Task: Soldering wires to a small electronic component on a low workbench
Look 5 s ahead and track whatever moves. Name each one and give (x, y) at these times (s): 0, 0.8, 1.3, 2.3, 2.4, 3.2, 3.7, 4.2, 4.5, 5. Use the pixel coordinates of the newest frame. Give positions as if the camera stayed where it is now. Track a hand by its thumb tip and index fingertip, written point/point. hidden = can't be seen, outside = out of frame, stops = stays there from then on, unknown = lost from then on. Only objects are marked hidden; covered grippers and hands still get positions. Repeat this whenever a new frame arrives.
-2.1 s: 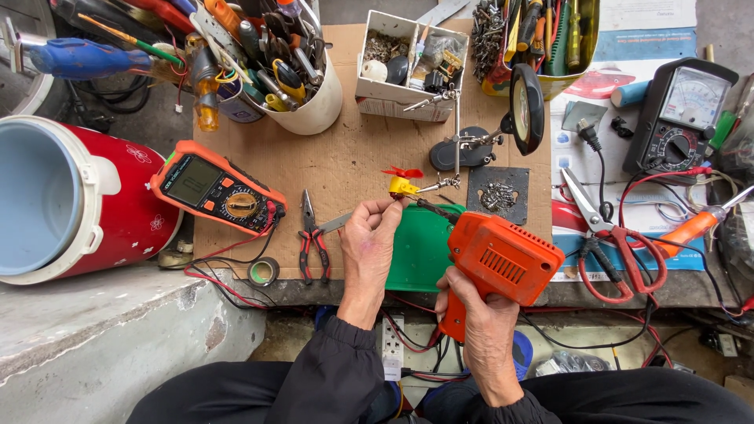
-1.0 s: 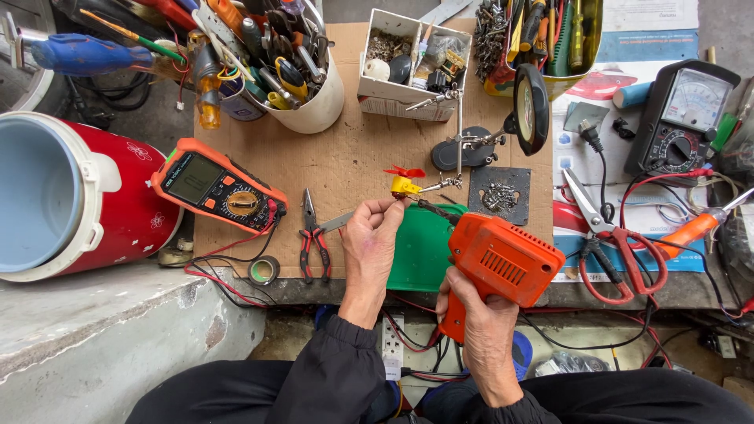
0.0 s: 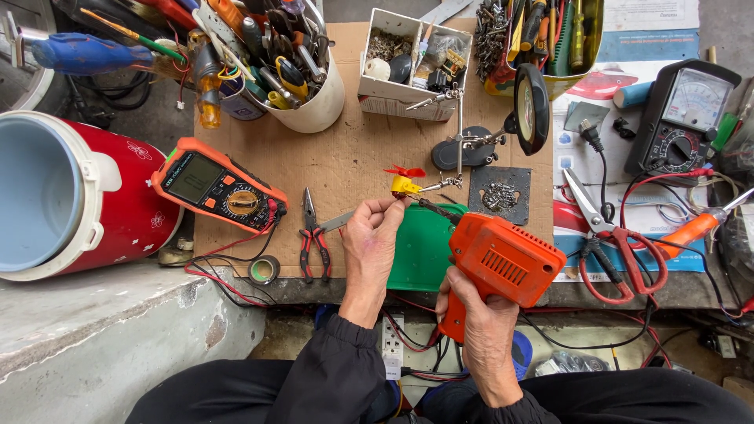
orange soldering gun: (496, 257) (494, 256) (494, 257) (507, 261) (507, 261) (556, 276) (539, 236) (540, 234) (544, 240) (544, 240)
right hand: (453, 275)/(457, 257) (452, 275)/(454, 257) (451, 274)/(454, 257) (467, 275)/(467, 258) (467, 275)/(467, 258) (531, 267)/(515, 267) (525, 223)/(505, 234) (503, 239)/(514, 245) (575, 274)/(593, 252) (671, 175)/(710, 93)

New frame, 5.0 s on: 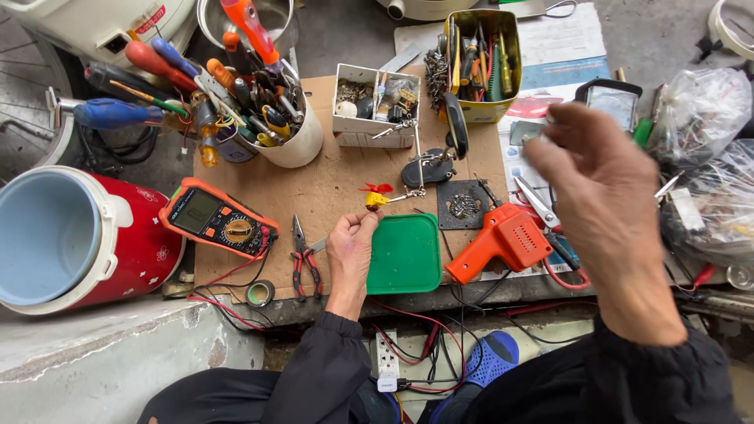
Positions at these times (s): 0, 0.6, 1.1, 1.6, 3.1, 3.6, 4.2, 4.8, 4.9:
red power lead: (424, 317) (424, 317) (424, 317) (424, 317) (424, 317) (424, 317) (424, 317) (380, 302) (371, 308)
thin red and black motor wires: (373, 211) (383, 216) (387, 219) (391, 217) (382, 221) (387, 247) stops
left hand: (376, 216)/(374, 218) (376, 221)/(375, 220) (375, 221)/(376, 219) (382, 219)/(376, 215) (375, 203)/(370, 197) (365, 210)/(362, 203) (328, 304)/(351, 308) (424, 316)/(426, 317) (425, 326)/(425, 323)
right hand: (531, 156)/(547, 106) (517, 138)/(530, 108) (522, 144)/(534, 114) (509, 149)/(518, 124) (439, 236)/(442, 211) (438, 232)/(441, 209) (452, 242)/(462, 216) (482, 322)/(491, 290) (474, 324)/(487, 299)

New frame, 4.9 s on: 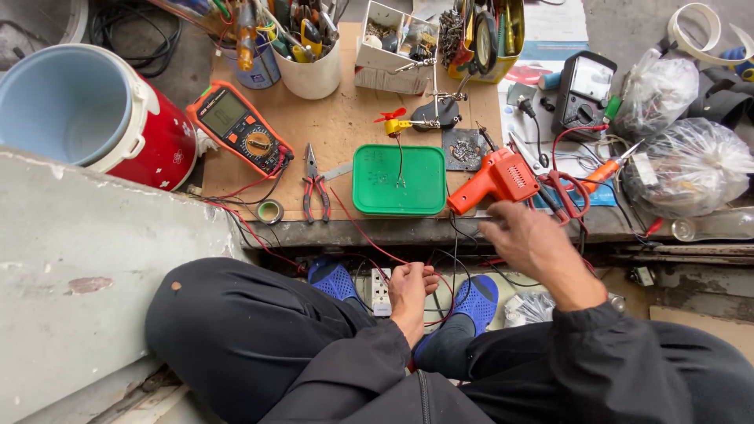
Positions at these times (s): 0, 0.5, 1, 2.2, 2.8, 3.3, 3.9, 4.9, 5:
red power lead: (372, 244) (350, 270) (368, 260) (433, 217) (408, 243) (373, 243) (380, 243) stops
black power lead: (456, 239) (445, 242) (436, 267) (442, 331) (436, 323) (441, 274) (435, 269) (437, 275) (437, 276)
left hand: (422, 265)/(420, 267) (385, 276)/(394, 270) (400, 267)/(416, 262) (427, 317)/(435, 290) (395, 215)/(413, 209) (377, 184)/(374, 176) (391, 182)/(390, 179) (391, 184)/(388, 186) (391, 183)/(387, 185)
right hand: (479, 227)/(488, 216) (451, 247)/(446, 259) (433, 314)/(423, 323) (433, 232)/(415, 233) (427, 245)/(424, 266) (435, 173)/(428, 161) (425, 173)/(424, 167) stops

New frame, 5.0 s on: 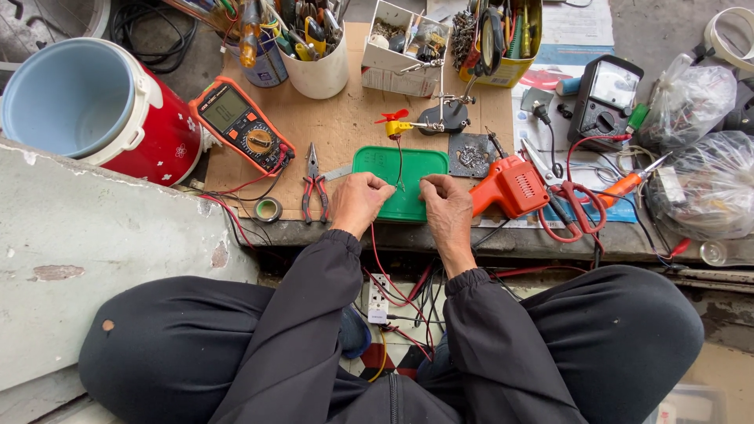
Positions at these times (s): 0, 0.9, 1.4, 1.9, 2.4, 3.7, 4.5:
right hand: (424, 186)/(420, 180) (417, 194)/(417, 191) (413, 193)/(415, 191) (412, 195)/(413, 194) stops

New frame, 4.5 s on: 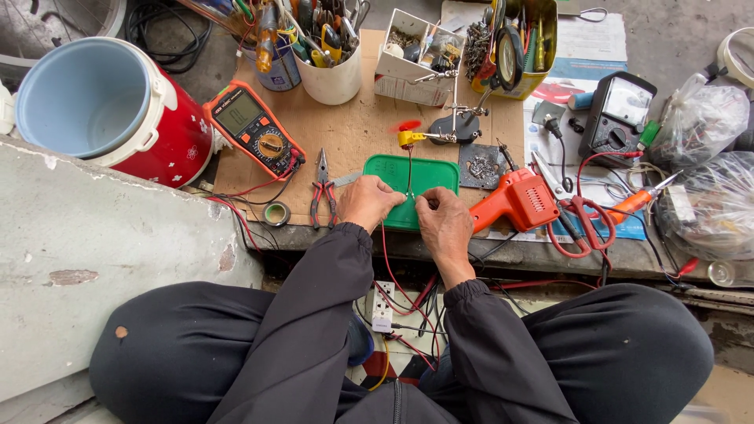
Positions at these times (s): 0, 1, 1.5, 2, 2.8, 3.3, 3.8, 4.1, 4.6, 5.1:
black power lead: (436, 297) (434, 313) (433, 312) (434, 314) (434, 317) (434, 317) (433, 313) (432, 305) (429, 298) (430, 299)

